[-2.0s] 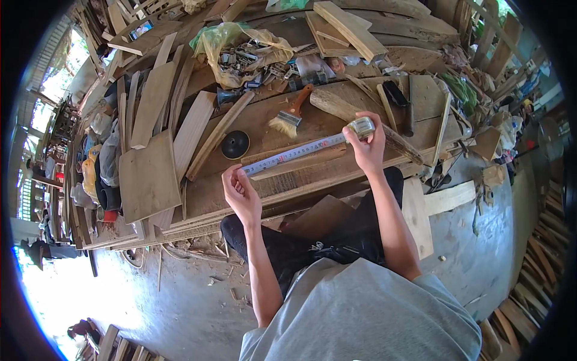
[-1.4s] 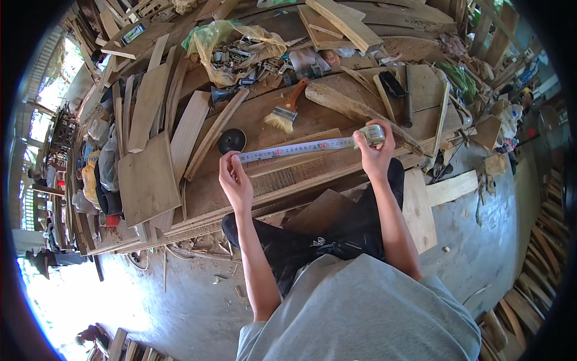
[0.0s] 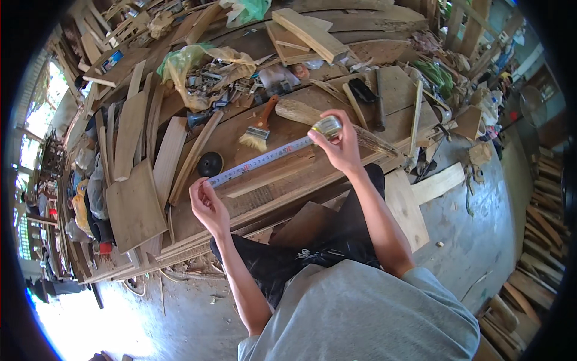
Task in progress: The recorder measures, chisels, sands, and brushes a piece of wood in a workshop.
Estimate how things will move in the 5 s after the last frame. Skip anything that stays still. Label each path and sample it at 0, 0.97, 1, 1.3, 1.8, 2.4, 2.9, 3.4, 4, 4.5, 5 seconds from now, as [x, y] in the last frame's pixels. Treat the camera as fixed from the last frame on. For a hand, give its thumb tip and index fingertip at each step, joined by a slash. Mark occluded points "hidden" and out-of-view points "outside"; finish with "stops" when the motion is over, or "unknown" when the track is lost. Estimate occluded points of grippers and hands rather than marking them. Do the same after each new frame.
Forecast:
tape measure: [327, 127] [400, 113] stops
short thin pale wood strip: [355, 106] [355, 106] [355, 106] [355, 106] [355, 106] [355, 106] [355, 106] [355, 106] [355, 106] [341, 91] [274, 174]
left hand: [206, 180]/[208, 177] [215, 190]/[209, 184] [213, 190]/[210, 183] [219, 183]/[221, 185] [240, 203]/[228, 188] [279, 187]/[252, 152] unknown
right hand: [309, 131]/[321, 115] [366, 128]/[369, 120] [354, 135]/[356, 127] [302, 154]/[301, 139] [312, 176]/[312, 160] [361, 106]/[367, 97] [361, 100]/[368, 88] [370, 112]/[378, 100] [377, 115]/[385, 106] [352, 115]/[356, 114] [315, 144]/[319, 133]

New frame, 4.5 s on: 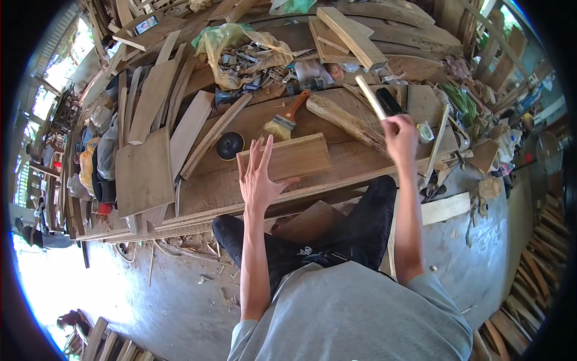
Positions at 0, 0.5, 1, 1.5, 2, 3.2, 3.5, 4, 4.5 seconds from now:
short thin pale wood strip: [372, 99] [293, 166] [292, 154] [289, 154] [288, 154] [274, 157] stops
wood-handled chisel: [407, 102] [407, 102] [416, 119] [469, 130] [319, 94] [271, 132] [283, 116] [246, 138] [193, 159]
long narrow wood stick: [438, 141] [438, 141] [438, 141] [438, 141] [438, 141] [439, 132] [440, 132] [425, 98] [405, 102]
left hand: [297, 177]/[271, 137] [281, 171]/[280, 162] [282, 160]/[281, 150] [271, 166]/[266, 152] [271, 165]/[267, 153] [282, 83]/[279, 100] [286, 83]/[278, 104] [316, 96]/[314, 103] [297, 101]/[288, 121]
right hand: [379, 124]/[383, 124] [339, 145]/[345, 135] [413, 125]/[420, 121] [504, 118]/[510, 115] [294, 50]/[298, 67] [426, 147]/[440, 140] [434, 150]/[439, 147] [430, 127]/[437, 120] [422, 124]/[425, 119]

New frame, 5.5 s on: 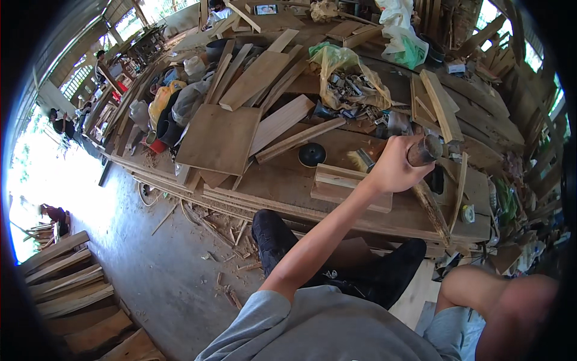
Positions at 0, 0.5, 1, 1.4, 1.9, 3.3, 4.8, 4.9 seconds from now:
short thin pale wood strip: [344, 181] [344, 181] [344, 181] [349, 177] [356, 181] [353, 184] [387, 189] [387, 189]
wood-handled chisel: [417, 157] [392, 148] [382, 144] [385, 146] [374, 139] [366, 148] [393, 141] [394, 142]
rough wooden club mallet: [428, 200] [428, 200] [428, 200] [428, 200] [428, 200] [428, 200] [524, 151] [452, 137]
left hand: [430, 163]/[427, 152] [416, 146]/[411, 143] [404, 143]/[399, 142] [406, 148]/[401, 148] [397, 140]/[385, 144] [392, 149]/[375, 155] [412, 149]/[402, 154] [414, 151]/[407, 154]

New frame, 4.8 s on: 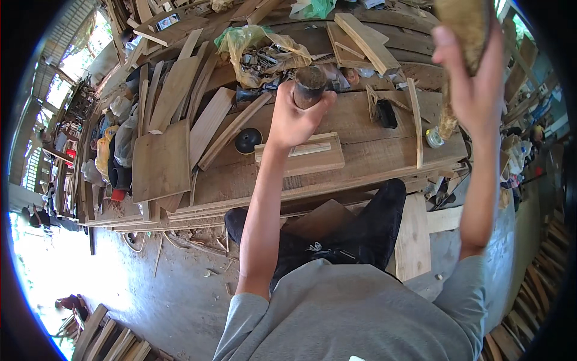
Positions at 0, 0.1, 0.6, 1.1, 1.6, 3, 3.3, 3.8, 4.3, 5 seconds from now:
wood-handled chisel: [307, 96] [309, 97] [316, 96] [296, 87] [293, 90] [269, 84] [271, 87] [263, 83] [264, 88] [267, 89]
rough wooden club mallet: [462, 45] [347, 62] [339, 71] [440, 73] [337, 75] [367, 111] [328, 175] [334, 172] [342, 67] [296, 68]
left hand: [332, 95]/[322, 104] [335, 96]/[328, 102] [340, 92]/[341, 90] [318, 83]/[310, 95] [318, 84]/[313, 93] [296, 78]/[284, 87] [297, 80]/[284, 88] [288, 74]/[275, 85] [290, 81]/[279, 88] [286, 77]/[280, 87]
right hand: [435, 38]/[453, 7] [399, 64]/outside [375, 119]/[340, 57] [401, 65]/outside [348, 91]/[335, 18] [362, 139]/[380, 88] [324, 185]/[333, 151] [330, 185]/[335, 153] [342, 82]/[341, 28] [302, 78]/[283, 17]

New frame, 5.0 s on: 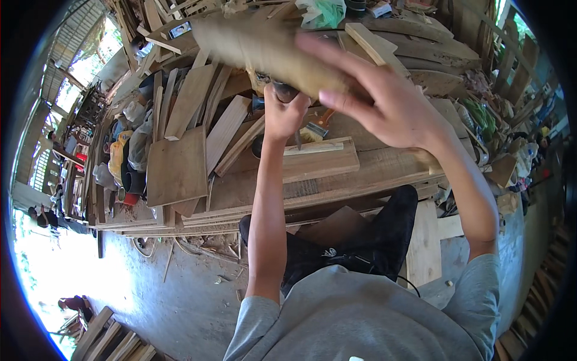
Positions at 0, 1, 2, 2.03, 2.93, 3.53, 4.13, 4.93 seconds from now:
wood-handled chisel: [287, 97] [294, 92] [283, 95] [282, 95] [284, 93] [277, 102] [259, 109] [270, 100]
rough wooden club mallet: [320, 77] [383, 85] [359, 185] [359, 185] [377, 85] [319, 79] [354, 102] [344, 172]
left hand: [305, 86]/[299, 95] [317, 89]/[310, 97] [306, 84]/[293, 94] [305, 85]/[293, 95] [310, 86]/[294, 97] [298, 88]/[290, 95] [273, 91]/[260, 105] [295, 88]/[279, 100]
right hand: [327, 86]/[309, 28] [378, 103]/[376, 55] [359, 190]/[362, 165] [359, 190]/[362, 166] [374, 98]/[374, 48] [315, 86]/[281, 36] [354, 126]/[352, 77] [344, 181]/[347, 152]

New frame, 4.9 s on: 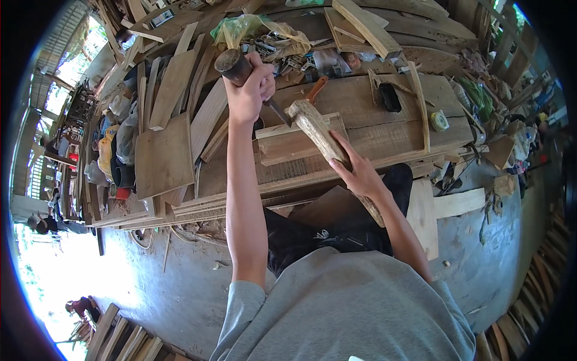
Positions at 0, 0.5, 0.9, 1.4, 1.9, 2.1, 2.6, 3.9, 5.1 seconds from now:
wood-handled chisel: [247, 80] [266, 70] [260, 72] [273, 70] [275, 70] [274, 87] [258, 71] [255, 72] [262, 66]
rough wooden club mallet: [333, 152] [341, 147] [379, 53] [294, 35] outside [288, 62] [337, 134] [328, 148] [328, 147]
left hand: [273, 66]/[257, 80] [290, 60]/[274, 72] [283, 60]/[269, 71] [298, 65]/[287, 68] [300, 66]/[289, 68] [295, 64]/[291, 64] [286, 62]/[270, 75] [279, 61]/[269, 67] [287, 56]/[273, 70]
right hand: [333, 161]/[335, 131] [335, 153]/[339, 124] [351, 20]/outside [292, 33]/outside [281, 31]/outside [307, 83]/[262, 24] [331, 145]/[343, 103] [325, 160]/[328, 123] [328, 163]/[332, 126]

